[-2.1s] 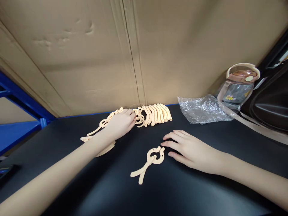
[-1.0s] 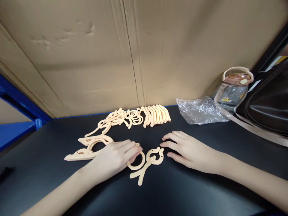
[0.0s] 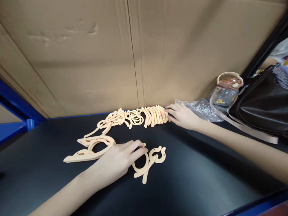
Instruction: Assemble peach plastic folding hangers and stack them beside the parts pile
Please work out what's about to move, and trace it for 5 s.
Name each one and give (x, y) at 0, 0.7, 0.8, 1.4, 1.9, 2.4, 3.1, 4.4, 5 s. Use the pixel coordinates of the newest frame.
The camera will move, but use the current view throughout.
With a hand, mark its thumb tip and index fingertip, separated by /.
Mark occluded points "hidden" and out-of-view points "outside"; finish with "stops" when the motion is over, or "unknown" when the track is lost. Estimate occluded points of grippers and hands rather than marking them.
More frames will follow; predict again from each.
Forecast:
peach plastic hanger hook: (145, 166) (146, 165) (146, 165) (146, 165) (150, 176) (156, 189) stops
peach curved hanger arm: (166, 113) (166, 110) (167, 110) (170, 111) (174, 105) (151, 141) (162, 135) (161, 150) (152, 140)
peach curved hanger arm: (164, 113) (166, 111) (166, 111) (170, 112) (173, 104) (151, 140) (158, 142) (159, 144) (152, 136)
peach notched hanger end piece: (151, 163) (151, 163) (151, 163) (151, 163) (161, 174) (162, 179) stops
peach notched hanger end piece: (154, 158) (154, 158) (154, 158) (154, 158) (164, 171) (166, 173) stops
left hand: (125, 154)/(145, 153) (129, 152)/(145, 151) (129, 152)/(145, 151) (135, 154)/(149, 151) (152, 180)/(168, 172) (143, 149)/(140, 137) (148, 150)/(148, 150) (144, 153)/(151, 145) (140, 145)/(140, 143)
right hand: (168, 116)/(165, 113) (168, 112)/(169, 112) (168, 111)/(169, 112) (170, 113)/(172, 112) (180, 107)/(179, 106) (162, 142)/(162, 143) (165, 137)/(166, 132) (169, 153)/(168, 147) (165, 140)/(164, 141)

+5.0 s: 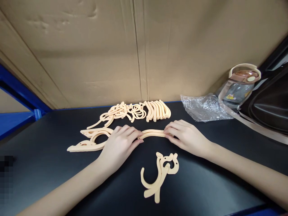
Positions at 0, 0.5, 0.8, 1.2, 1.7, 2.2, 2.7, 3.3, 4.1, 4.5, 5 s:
peach plastic hanger hook: (156, 182) (157, 182) (148, 167) (170, 116) (167, 124) (166, 126) (164, 131) (165, 128) (163, 132) (164, 128) (166, 128)
peach curved hanger arm: (154, 134) (154, 136) (153, 139) (148, 143) (125, 175) (134, 174) (138, 157) (146, 154) (144, 153) (145, 156) (145, 158)
peach notched hanger end piece: (162, 173) (169, 181) stops
peach notched hanger end piece: (166, 167) (173, 174) stops
left hand: (141, 139)/(141, 137) (144, 141)/(140, 138) (143, 139)/(139, 140) (136, 126)/(136, 131) (150, 142)/(148, 150) (151, 167)/(155, 163) (147, 155)/(152, 150) (155, 158)/(160, 154) (157, 160)/(162, 156) (157, 158)/(161, 149) (157, 158)/(159, 147)
right hand: (167, 135)/(166, 136) (164, 160)/(157, 160) (166, 159)/(163, 160) (174, 128)/(176, 134) (167, 138)/(168, 138) (167, 138)/(167, 137) (165, 145)/(163, 139) (166, 142)/(164, 137) (164, 145)/(161, 138) (163, 142)/(163, 137) (164, 141)/(167, 137)

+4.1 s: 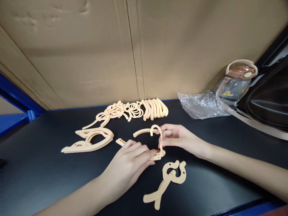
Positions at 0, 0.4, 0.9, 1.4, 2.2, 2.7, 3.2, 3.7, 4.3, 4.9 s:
peach plastic hanger hook: (160, 130) (160, 127) (163, 126) (163, 128) (135, 119) (139, 122) (145, 127) (145, 126) (144, 123) (146, 128)
peach curved hanger arm: (140, 152) (141, 156) (142, 157) (141, 158) (127, 147) (123, 160) (124, 165) (128, 165) (130, 159) (125, 165)
peach curved hanger arm: (148, 130) (148, 130) (148, 130) (148, 130) (157, 136) (158, 140) (158, 142) (158, 143) stops
left hand: (153, 159)/(159, 155) (153, 157)/(158, 148) (153, 157)/(156, 146) (152, 156)/(157, 144) (137, 129)/(142, 131) (139, 134)/(144, 137) (145, 140)/(150, 143) (149, 145)/(151, 147) (147, 143)/(148, 141) (144, 147)/(149, 146)
right hand: (161, 143)/(158, 137) (160, 141)/(160, 135) (160, 140)/(164, 136) (159, 144)/(161, 137) (170, 132)/(159, 131) (161, 140)/(166, 140) (161, 143)/(164, 140) (162, 145)/(165, 141) stops

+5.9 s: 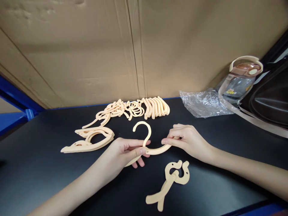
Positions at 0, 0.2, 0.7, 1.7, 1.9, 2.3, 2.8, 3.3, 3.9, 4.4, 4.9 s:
peach plastic hanger hook: (148, 126) (155, 129) (153, 127) (145, 123) (153, 128) (146, 129) (158, 127) (160, 132) stops
peach curved hanger arm: (131, 162) (127, 163) (128, 164) (124, 163) (137, 161) (143, 160) (160, 152) (166, 150) (165, 152) (164, 153) (173, 150)
peach curved hanger arm: (162, 149) (165, 151) (166, 148) (165, 137) (160, 129) (153, 129) (160, 125) (162, 127) stops
peach notched hanger end piece: (169, 179) (169, 179) (169, 179) (169, 179) (169, 179) (169, 179) (169, 179) (169, 179) (167, 180) (154, 156) (152, 158)
left hand: (147, 150)/(151, 154) (149, 151)/(151, 161) (148, 150)/(150, 163) (148, 144)/(149, 145) (152, 155)/(147, 165) (155, 161)/(153, 159) (150, 157)/(155, 153) (148, 158)/(159, 153) (158, 192)/(152, 199) (143, 155)/(144, 163) (155, 160)/(147, 165)
right hand: (162, 141)/(175, 146) (163, 135)/(182, 143) (167, 133)/(183, 143) (169, 144)/(166, 143) (163, 152)/(155, 141) (159, 163)/(154, 149) (170, 133)/(166, 126) (171, 132)/(169, 129) (174, 167)/(181, 164) (170, 156)/(176, 157) (162, 158)/(163, 157)

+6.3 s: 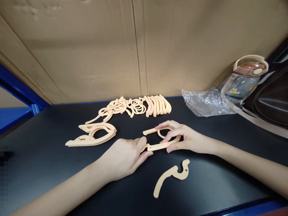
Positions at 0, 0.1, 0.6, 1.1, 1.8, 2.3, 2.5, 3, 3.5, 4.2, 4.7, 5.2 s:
peach plastic hanger hook: (160, 132) (160, 132) (159, 133) (161, 131) (154, 127) (146, 140) (143, 141) (140, 142) (140, 142) (139, 134) stops
peach curved hanger arm: (164, 145) (164, 145) (164, 145) (164, 146) (157, 149) (137, 134) (138, 133) (135, 133) (134, 132) (130, 132) stops
peach curved hanger arm: (158, 129) (158, 129) (157, 131) (160, 125) (159, 124) (146, 149) (145, 145) (141, 157) (140, 162) (147, 161) (145, 160) (143, 157)
peach notched hanger end piece: (144, 148) (144, 148) (142, 152) (154, 137) (147, 136) (142, 135) (144, 132) (143, 131) (143, 130) (139, 131) stops
peach notched hanger end piece: (174, 170) (174, 170) (174, 170) (174, 170) (174, 170) (174, 170) (174, 170) (172, 172) (177, 155) (174, 143) (170, 138) (169, 158)
left hand: (149, 149)/(140, 153) (149, 149)/(140, 154) (145, 150)/(140, 154) (141, 148)/(155, 147) (144, 150)/(151, 148) (136, 134)/(142, 133) (140, 138)/(146, 137) (136, 134)/(144, 135) (134, 134)/(144, 134) (156, 175)/(161, 152) (148, 163)/(154, 165) (146, 160)/(153, 159)
right hand: (169, 154)/(162, 147) (169, 154)/(162, 147) (167, 153)/(161, 147) (167, 155)/(158, 133) (167, 137)/(161, 134) (167, 154)/(154, 144) (166, 151)/(155, 140) (168, 171)/(156, 155) (181, 158)/(164, 159) (169, 147)/(164, 132) (174, 141)/(166, 138) (171, 148)/(164, 145)

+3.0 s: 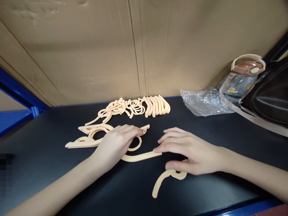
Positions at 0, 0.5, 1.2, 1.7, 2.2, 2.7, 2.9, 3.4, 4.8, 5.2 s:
peach plastic hanger hook: (140, 143) (140, 143) (138, 135) stops
peach curved hanger arm: (134, 133) (133, 133) (129, 133) (129, 132) (128, 132) (128, 132) (128, 132) (128, 131) stops
peach curved hanger arm: (140, 157) (140, 163) (146, 161) (145, 160) (142, 157) (143, 157) (143, 157) (142, 157) (150, 159) (151, 160)
peach notched hanger end piece: (142, 131) (142, 130) (138, 132) (138, 132) (137, 131) (137, 131) (137, 131) (137, 130) (136, 126) (136, 127)
peach notched hanger end piece: (171, 172) (176, 155) (173, 143) (169, 139) (168, 158) (167, 150) (169, 154) (167, 147) (171, 161) (169, 164)
left hand: (135, 135)/(143, 135) (133, 135)/(143, 134) (155, 175)/(160, 152) (147, 163)/(153, 165) (145, 160)/(152, 159) (152, 161)/(153, 160) (152, 162)/(153, 161) (151, 161)/(153, 160) (155, 164)/(158, 162) (155, 165)/(157, 164)
right hand: (166, 171)/(155, 155) (179, 158)/(163, 159) (168, 147)/(162, 132) (173, 141)/(165, 138) (170, 148)/(163, 145) (170, 171)/(168, 161) (170, 160)/(170, 162) (169, 150)/(167, 152) (165, 162)/(172, 165) (167, 162)/(172, 164)

